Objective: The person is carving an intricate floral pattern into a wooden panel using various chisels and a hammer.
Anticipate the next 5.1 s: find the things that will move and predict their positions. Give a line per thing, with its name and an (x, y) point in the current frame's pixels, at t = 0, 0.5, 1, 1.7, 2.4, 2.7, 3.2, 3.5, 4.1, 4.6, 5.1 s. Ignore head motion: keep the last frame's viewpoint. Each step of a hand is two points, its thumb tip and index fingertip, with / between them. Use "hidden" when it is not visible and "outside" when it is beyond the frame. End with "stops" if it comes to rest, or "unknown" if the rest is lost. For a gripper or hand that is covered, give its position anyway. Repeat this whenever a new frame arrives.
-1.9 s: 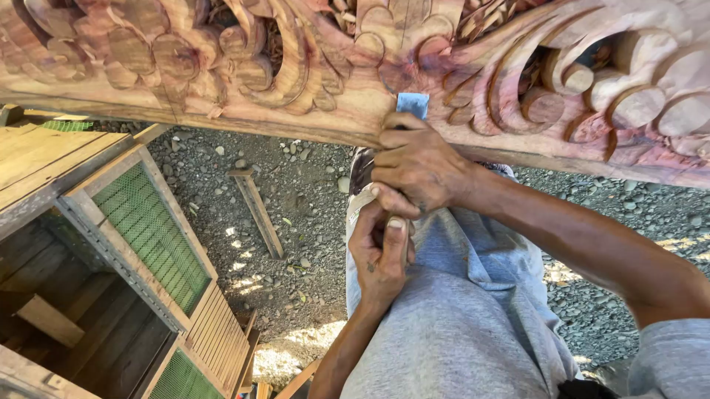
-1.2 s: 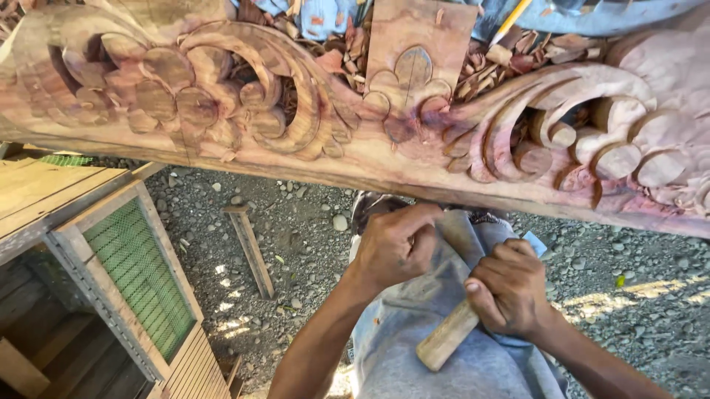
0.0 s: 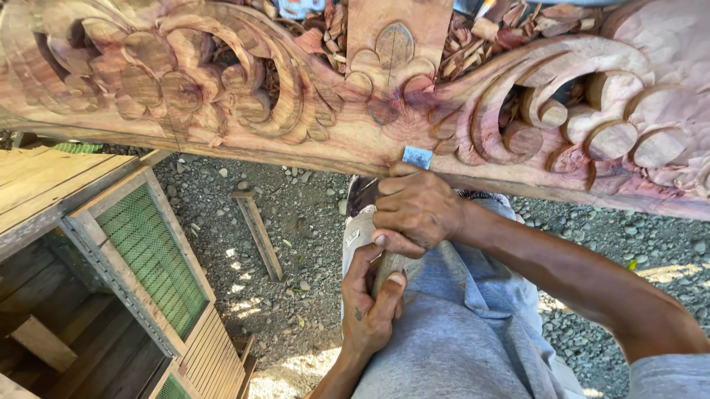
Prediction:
wide flat chisel with pale wooden handle: (401, 223) (396, 220) (398, 218) (478, 290) (470, 285) (414, 257) (350, 223) (352, 222) (360, 226) (359, 217) (355, 206)
left hand: (396, 273)/(394, 248) (394, 269)/(392, 244) (396, 268)/(402, 248) (432, 194)/(430, 147) (389, 193)/(380, 140) (375, 257)/(380, 231) (347, 272)/(349, 239) (348, 267)/(351, 240) (355, 270)/(355, 239) (357, 264)/(356, 235) (353, 258)/(351, 229)
right hand: (377, 240)/(400, 227) (375, 233)/(397, 223) (370, 238)/(394, 227) (474, 259)/(483, 267) (453, 261)/(467, 268) (392, 254)/(416, 245) (329, 247)/(352, 224) (331, 243)/(353, 223) (336, 239)/(361, 223) (334, 236)/(360, 220) (334, 221)/(354, 212)

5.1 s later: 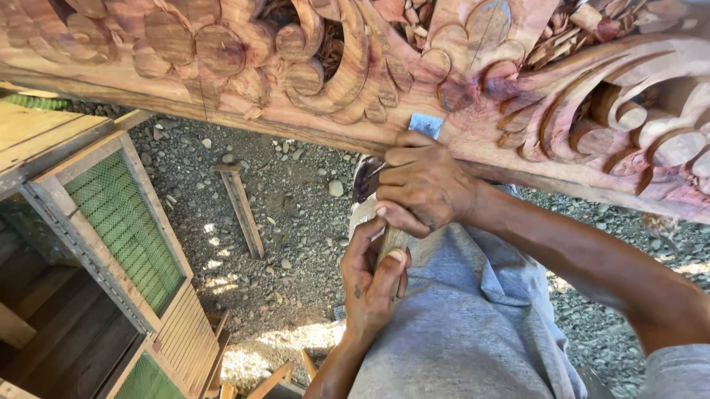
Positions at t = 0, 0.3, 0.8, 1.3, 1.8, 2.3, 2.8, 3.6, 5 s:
wide flat chisel with pale wooden handle: (404, 199) (404, 201) (403, 197) (404, 186) (401, 190) (489, 276) (503, 288) (511, 285) (384, 199)
left hand: (397, 255)/(391, 224) (398, 257)/(394, 225) (395, 253)/(393, 219) (394, 239)/(390, 202) (382, 234)/(382, 201) (434, 168)/(421, 115) (481, 202)/(465, 135) (478, 198)/(430, 135) (365, 242)/(371, 215)
right hand: (382, 214)/(404, 206) (381, 215)/(400, 207) (385, 208)/(398, 200) (381, 199)/(396, 191) (379, 189)/(400, 189) (489, 251)/(490, 261) (503, 258)/(500, 264) (506, 262)/(509, 267) (361, 200)/(377, 197)

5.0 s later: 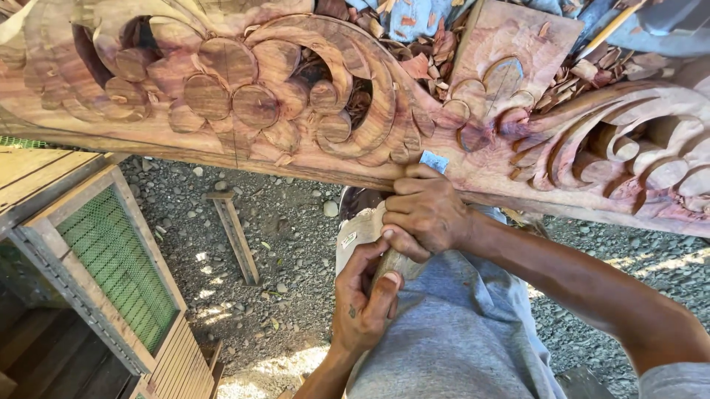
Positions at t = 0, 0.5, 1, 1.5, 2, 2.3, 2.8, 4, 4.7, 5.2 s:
wide flat chisel with pale wooden handle: (407, 231) (408, 220) (404, 212) (401, 219) (406, 213) (405, 209) (498, 299) (538, 309) (564, 315) (555, 338)
left hand: (392, 273)/(393, 245) (388, 267)/(391, 238) (385, 263)/(388, 231) (385, 265)/(387, 236) (389, 259)/(391, 229) (363, 252)/(370, 221) (477, 227)/(471, 176) (491, 211)/(468, 161) (589, 223)/(584, 177) (586, 215)/(589, 171)
right hand: (386, 234)/(401, 229) (386, 230)/(399, 224) (385, 218)/(397, 213) (383, 223)/(395, 218) (387, 217)/(403, 213) (383, 211)/(395, 204) (500, 270)/(502, 285) (543, 279)/(537, 290) (572, 289)/(571, 300) (577, 311)/(562, 320)

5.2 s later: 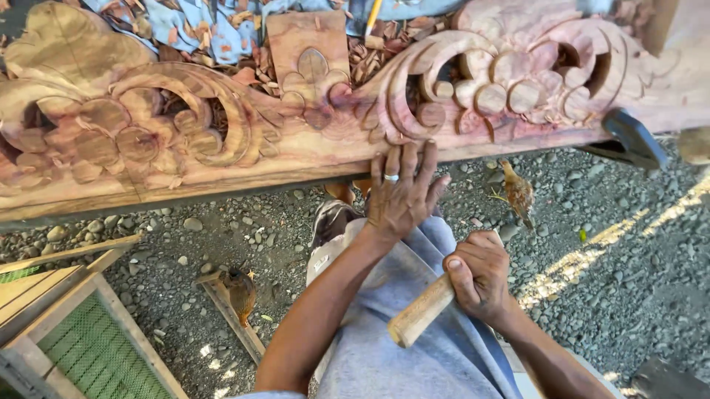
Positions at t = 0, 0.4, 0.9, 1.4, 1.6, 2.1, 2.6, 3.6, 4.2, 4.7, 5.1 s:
wide flat chisel with pale wooden handle: (446, 288) (437, 306) (493, 279) (549, 214) (550, 208) (553, 193) (518, 202) (367, 260) (384, 234) (386, 219) (381, 223)
left hand: (448, 177)/(431, 140) (446, 177)/(435, 137) (464, 177)/(452, 142) (459, 166)/(427, 144) (475, 164)/(441, 142) (481, 176)/(465, 149) (352, 192)/(320, 164) (297, 183)/(278, 134) (299, 193)/(291, 152) (243, 216)/(219, 180) (234, 210)/(177, 179)
right hand: (452, 257)/(451, 271) (446, 283)/(444, 294) (506, 253)/(502, 264) (555, 190)/(565, 203) (556, 183)/(566, 196) (559, 174)/(572, 186) (524, 187)/(534, 201) (344, 249)/(360, 262) (359, 220)/(381, 233) (361, 206)/(385, 220) (357, 213)/(380, 228)

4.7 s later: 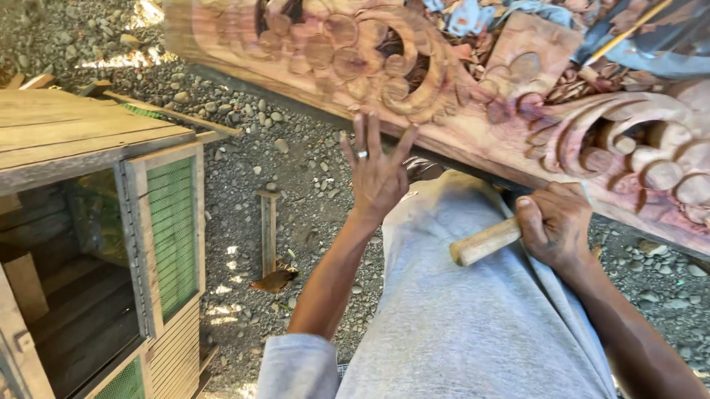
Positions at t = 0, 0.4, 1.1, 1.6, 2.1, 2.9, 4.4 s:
wide flat chisel with pale wooden handle: (518, 227) (513, 228) (504, 223) (526, 236) outside outside outside
left hand: (396, 163)/(411, 124) (394, 155)/(385, 106) (380, 138)/(365, 92) (372, 141)/(378, 138) (354, 245)/(354, 242) (328, 239)/(332, 239) (344, 224)/(346, 223)
right hand: (524, 199)/(534, 222) (520, 201)/(527, 226) (507, 197)/(512, 221) (540, 208)/(541, 230) outside (570, 141)/(605, 120) (415, 209)/(426, 169)

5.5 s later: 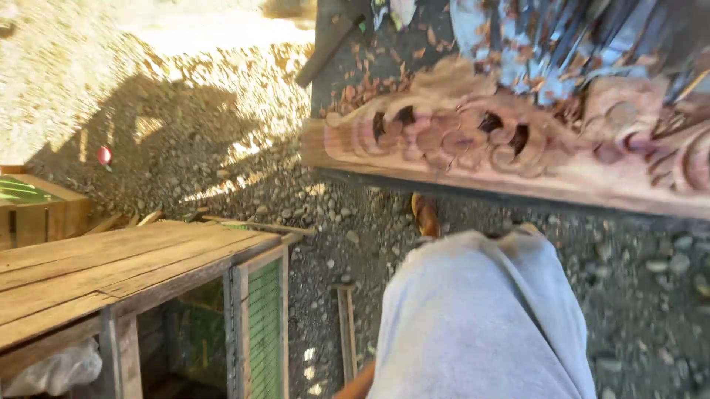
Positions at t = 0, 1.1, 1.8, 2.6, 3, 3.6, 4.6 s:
right hand: (565, 307)/(555, 292) (553, 115)/(604, 84) unknown

